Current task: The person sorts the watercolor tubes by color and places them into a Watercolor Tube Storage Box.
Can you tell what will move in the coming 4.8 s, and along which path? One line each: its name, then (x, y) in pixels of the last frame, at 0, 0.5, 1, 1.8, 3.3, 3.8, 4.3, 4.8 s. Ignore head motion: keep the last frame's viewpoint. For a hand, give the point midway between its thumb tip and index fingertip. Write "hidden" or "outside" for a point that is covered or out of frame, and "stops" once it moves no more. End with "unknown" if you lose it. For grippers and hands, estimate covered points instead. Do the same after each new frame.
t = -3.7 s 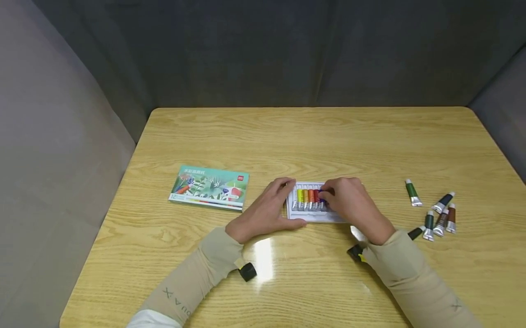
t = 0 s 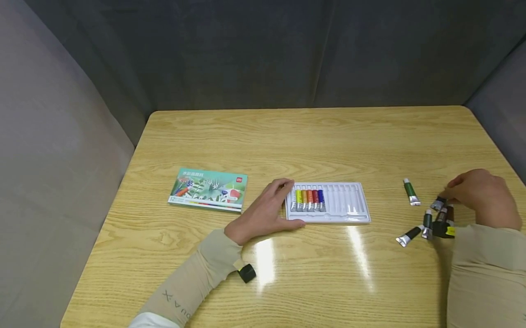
dark navy blue paint tube: hidden (435, 201) (432, 196) (408, 185) (341, 193) (332, 194) (328, 196) (326, 199)

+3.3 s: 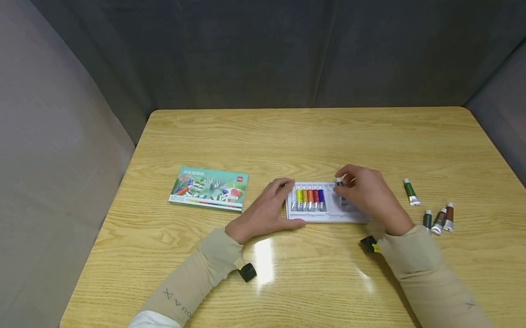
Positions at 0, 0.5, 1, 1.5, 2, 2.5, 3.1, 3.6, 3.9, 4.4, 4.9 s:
dark navy blue paint tube: (341, 193) (332, 194) (328, 196) stops
right hand: (341, 183) (333, 186) (331, 188) (331, 190) (330, 191) (330, 192) (330, 192) (339, 185) (357, 176) (393, 172) (409, 184)

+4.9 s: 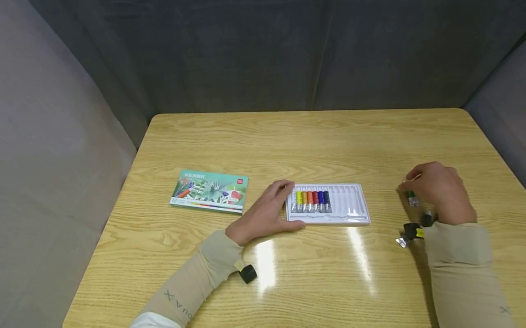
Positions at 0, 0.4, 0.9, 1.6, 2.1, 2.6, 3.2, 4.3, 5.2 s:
green paint tube: (410, 194) (407, 193) (407, 193) (407, 193) (391, 189) (365, 188) (337, 196) (332, 199) (332, 199)
right hand: (408, 185) (406, 187) (406, 185) (406, 187) (389, 182) (363, 179) (337, 186) (336, 191) (337, 192)

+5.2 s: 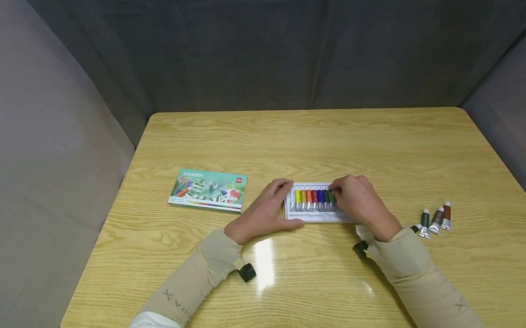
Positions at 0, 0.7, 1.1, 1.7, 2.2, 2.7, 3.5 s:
right hand: (336, 191) (335, 190) (335, 190) (338, 190) (362, 190) (377, 189) (408, 199)

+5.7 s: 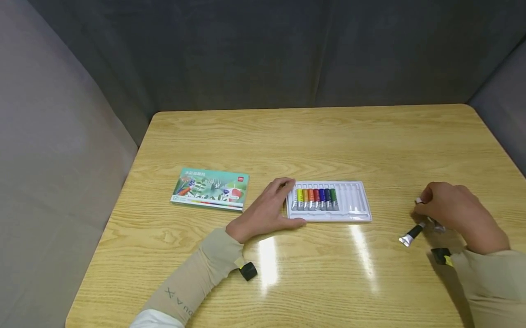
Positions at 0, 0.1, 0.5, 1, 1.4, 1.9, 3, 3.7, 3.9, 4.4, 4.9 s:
dark teal-green paint tube: (424, 211) (422, 209) (414, 202) (412, 200) (407, 198) (389, 192) (343, 192) (340, 196) stops

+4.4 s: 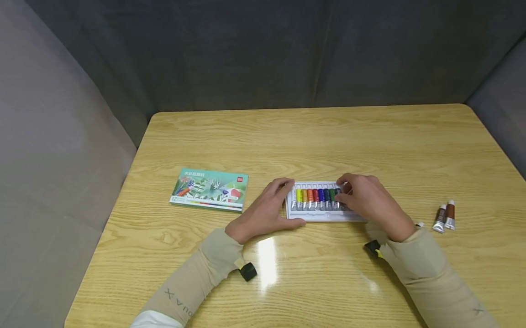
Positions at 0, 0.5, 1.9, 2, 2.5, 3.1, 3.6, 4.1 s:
right hand: (341, 190) (341, 191) (341, 191) (341, 191) (342, 190) (343, 190) (357, 185) (392, 177)

